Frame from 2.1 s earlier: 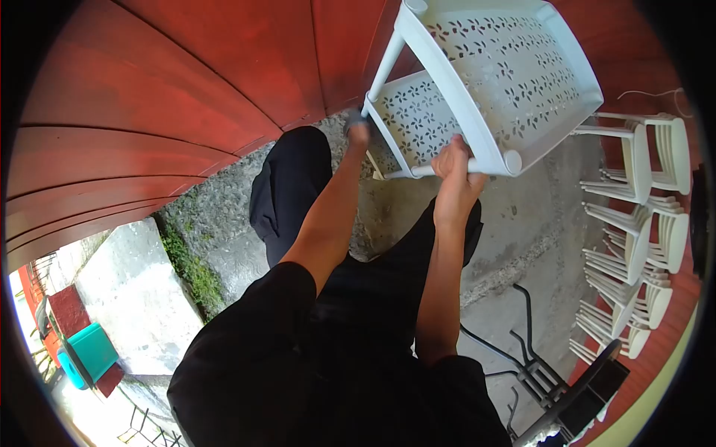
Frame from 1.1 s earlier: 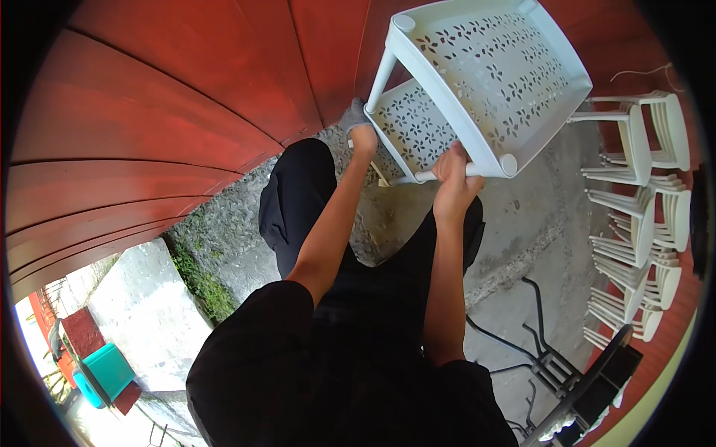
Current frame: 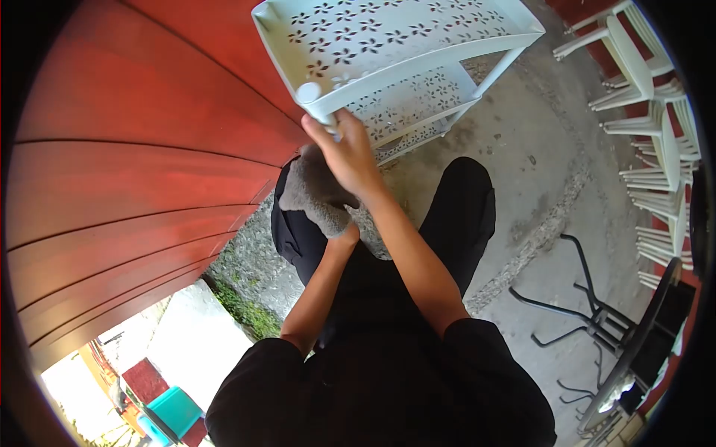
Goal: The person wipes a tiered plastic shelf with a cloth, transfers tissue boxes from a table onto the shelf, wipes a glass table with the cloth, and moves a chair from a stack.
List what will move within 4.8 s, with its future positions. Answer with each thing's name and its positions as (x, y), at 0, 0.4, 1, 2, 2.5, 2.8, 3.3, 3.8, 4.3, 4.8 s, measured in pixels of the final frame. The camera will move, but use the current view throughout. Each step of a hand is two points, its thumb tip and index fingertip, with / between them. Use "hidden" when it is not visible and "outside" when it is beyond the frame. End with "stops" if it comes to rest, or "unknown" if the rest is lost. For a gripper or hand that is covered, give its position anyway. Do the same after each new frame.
white tiered plastic shelf: (397, 67) (412, 96) (412, 96) (405, 102) (407, 109) (405, 108) (403, 109) (407, 101) (407, 104) (396, 99)
gray cleaning cloth: (317, 190) (353, 215) (446, 203) (505, 173) hidden hidden hidden hidden (488, 172) (476, 132)
left hand: (325, 202)/(324, 175) (397, 216)/(389, 186) (455, 236)/(456, 204) (298, 130)/(307, 127) (306, 129)/(319, 130) (300, 134)/(307, 132) (300, 135)/(295, 127) (308, 134)/(309, 129) (305, 137)/(312, 134) (323, 138)/(338, 153)
right hand: (307, 119)/(307, 118) (418, 175)/(416, 165) (447, 187)/(443, 179) (512, 134)/(508, 126) (473, 110)/(473, 107) (471, 117)/(471, 114) (468, 121)/(469, 118) (473, 123)/(473, 118) (487, 122)/(484, 111) (480, 106)/(482, 95)

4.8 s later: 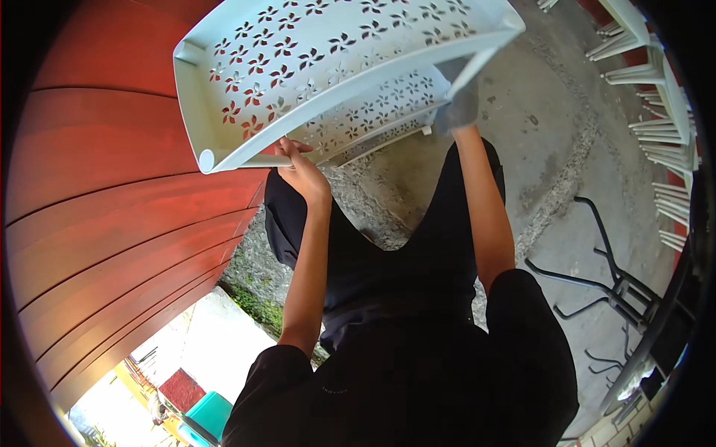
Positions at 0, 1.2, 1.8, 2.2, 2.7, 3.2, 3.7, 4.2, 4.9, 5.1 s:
white tiered plastic shelf: (341, 84) (313, 52) (305, 63) (306, 53) (333, 48) stops
gray cleaning cloth: (456, 98) (398, 80) (392, 81) (371, 107) (369, 178) hidden hidden hidden hidden hidden
left hand: (281, 140)/(301, 151) (338, 139)/(335, 133) (322, 137)/(319, 134) (329, 139)/(325, 131) (378, 277)/(348, 227) unknown
right hand: (454, 70)/(457, 58) (383, 67)/(390, 59) (388, 55)/(393, 54) (349, 101)/(354, 96) (342, 193)/(344, 183) unknown

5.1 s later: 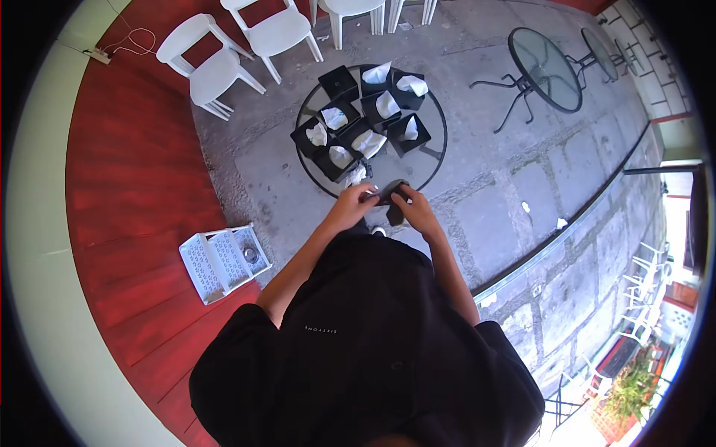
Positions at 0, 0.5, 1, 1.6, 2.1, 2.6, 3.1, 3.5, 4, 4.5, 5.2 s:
gray cleaning cloth: (390, 197) (393, 184) (400, 174) stops
black tissue box: (408, 133) (408, 133) (408, 133) (408, 135) (414, 150) (275, 248) (218, 307) (206, 296) (201, 291) stops
left hand: (376, 200)/(374, 193) (383, 197)/(383, 175) (390, 173)/(383, 169) (404, 125)/(392, 132) (400, 153)/(384, 142) (260, 275)/(249, 269) (215, 328)/(214, 327) (199, 312)/(204, 312) (193, 301)/(199, 302) (200, 301)/(201, 303) (206, 307)/(211, 306)
right hand: (394, 196)/(397, 190) (398, 172)/(400, 167) (414, 176)/(419, 174) (427, 119)/(420, 126) (436, 137)/(425, 136) (280, 229)/(276, 225) (203, 298)/(209, 296) (191, 289)/(199, 284) (186, 283)/(196, 279) (189, 282)/(197, 280) (200, 275)/(205, 272)

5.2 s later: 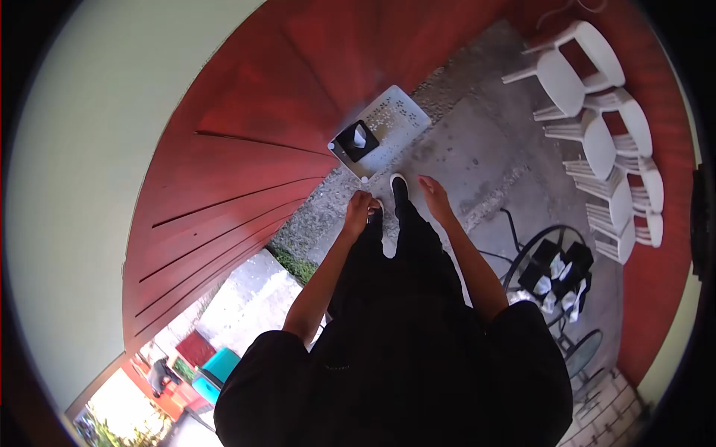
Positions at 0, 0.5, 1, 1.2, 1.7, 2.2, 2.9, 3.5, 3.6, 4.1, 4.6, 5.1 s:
black tissue box: (537, 282) (537, 282) (537, 282) (537, 282) (537, 292) (522, 263) (403, 161) (394, 122) (389, 124) (381, 134) (384, 134) (375, 127)
left hand: (368, 192)/(371, 197) (450, 239)/(440, 242) (532, 294)/(536, 278) (537, 280)/(536, 264) (543, 285)/(535, 277) (522, 267)/(517, 244) (357, 159)/(339, 159) (349, 164)/(339, 157) (349, 166)/(340, 160) (347, 163)/(336, 160) stops
right hand: (421, 180)/(418, 177) (492, 265)/(490, 259) (536, 311)/(533, 305) (539, 299)/(530, 295) (533, 302)/(526, 302) (524, 276)/(525, 273) (418, 161)/(413, 154) (404, 117)/(404, 115) (399, 118)/(398, 115) (389, 124)/(386, 120) (392, 124)/(390, 120) (383, 119)/(385, 113)

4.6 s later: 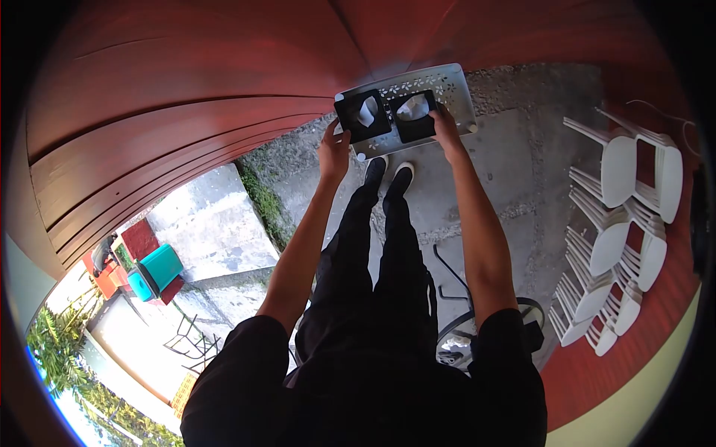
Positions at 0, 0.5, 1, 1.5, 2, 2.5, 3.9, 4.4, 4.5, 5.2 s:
black tissue box: (414, 115) (408, 103) (407, 100) (412, 93) stops
black tissue box: (508, 329) (508, 329) (508, 329) (508, 329) (508, 329) (508, 329) (505, 338) (491, 328) (489, 314) (482, 167)
left hand: (350, 132)/(338, 119) (349, 129)/(339, 116) (351, 127)/(340, 115) (356, 122)/(343, 109) (346, 124)/(339, 120) (414, 221)/(407, 225) (520, 334)/(516, 321) (496, 326)/(496, 313) (492, 310)/(490, 298) (445, 167)/(438, 152)
right hand: (430, 111)/(430, 102) (422, 100)/(429, 92) (425, 100)/(429, 92) (431, 94)/(434, 85) (435, 96)/(448, 83) (456, 245)/(462, 238) (504, 357)/(498, 342) (489, 335)/(491, 325) (489, 322)/(494, 311) (493, 179)/(494, 166)

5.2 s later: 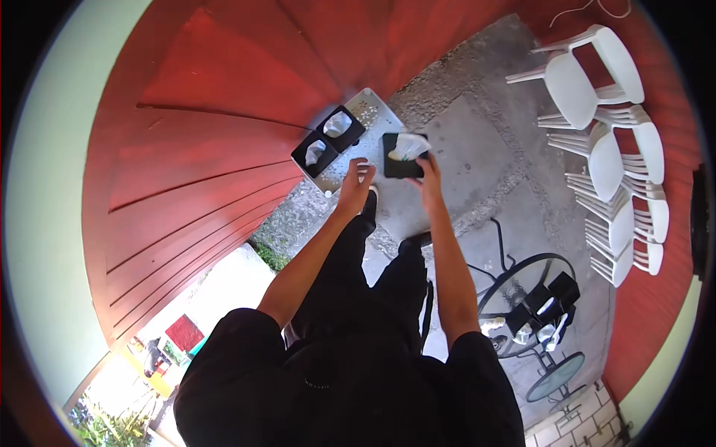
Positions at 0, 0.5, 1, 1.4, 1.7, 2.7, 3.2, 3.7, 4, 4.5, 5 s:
black tissue box: (406, 155) (383, 127) (365, 106) (368, 114) (364, 109) (371, 113) stops
left hand: (373, 169)/(366, 161) (343, 150)/(329, 127) (342, 154)/(326, 119) (339, 155)/(322, 121) (340, 156)/(323, 121) (342, 162)/(332, 124) (344, 162)/(333, 126) (368, 185)/(359, 152) (415, 252)/(410, 247) (501, 320)/(497, 311) (528, 322)/(522, 306)
right hand: (419, 160)/(422, 150) (396, 128)/(403, 120) (378, 98)/(379, 95) (379, 103)/(380, 101) (375, 105)/(381, 96) (388, 118)/(393, 111) (391, 119)/(397, 113) (406, 186)/(410, 178) (435, 255)/(434, 247) (498, 338)/(499, 332) (529, 345)/(527, 334)

